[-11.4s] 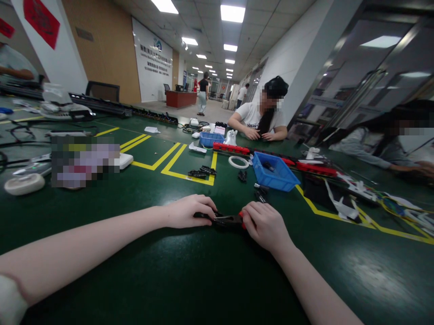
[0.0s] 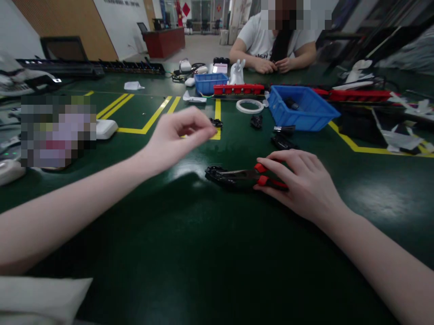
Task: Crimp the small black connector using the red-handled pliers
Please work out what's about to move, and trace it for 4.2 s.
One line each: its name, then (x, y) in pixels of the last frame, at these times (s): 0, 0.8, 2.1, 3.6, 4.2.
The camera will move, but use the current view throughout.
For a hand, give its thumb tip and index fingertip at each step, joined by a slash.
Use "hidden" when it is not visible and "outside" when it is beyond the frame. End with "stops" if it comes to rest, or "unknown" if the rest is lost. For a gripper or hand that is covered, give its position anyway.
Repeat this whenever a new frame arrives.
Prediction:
red-handled needle-nose pliers: (260, 176) (266, 178) (265, 186) stops
small black connector: (221, 176) (218, 178) (211, 181) stops
left hand: (215, 136)/(213, 136) (213, 182)/(220, 180) (214, 188)/(221, 182) stops
right hand: (260, 183)/(255, 161) (263, 187)/(263, 167) (262, 194)/(266, 176) (264, 191)/(267, 175) (263, 191)/(267, 176)

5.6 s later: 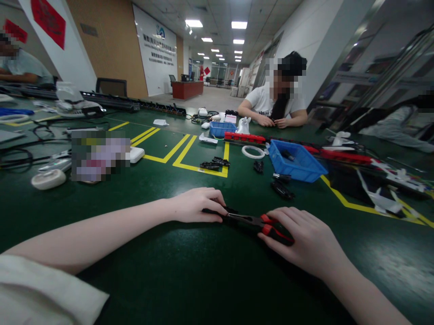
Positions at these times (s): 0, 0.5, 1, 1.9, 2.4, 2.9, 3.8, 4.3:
red-handled needle-nose pliers: (267, 225) (261, 222) (268, 215) (273, 212) hidden hidden (270, 214) (265, 217)
small black connector: (219, 212) (219, 207) (219, 203) (219, 201) (219, 203) (217, 204) (214, 206) (211, 210)
left hand: (219, 221)/(227, 216) (220, 215)/(225, 210) (219, 208)/(225, 206) (218, 205)/(224, 204) (216, 206)/(220, 208) (219, 213)/(222, 209) (216, 223)/(233, 193) (216, 232)/(224, 202)
right hand: (264, 231)/(267, 218) (260, 230)/(262, 215) (263, 226)/(267, 209) (286, 233)/(282, 207) unknown

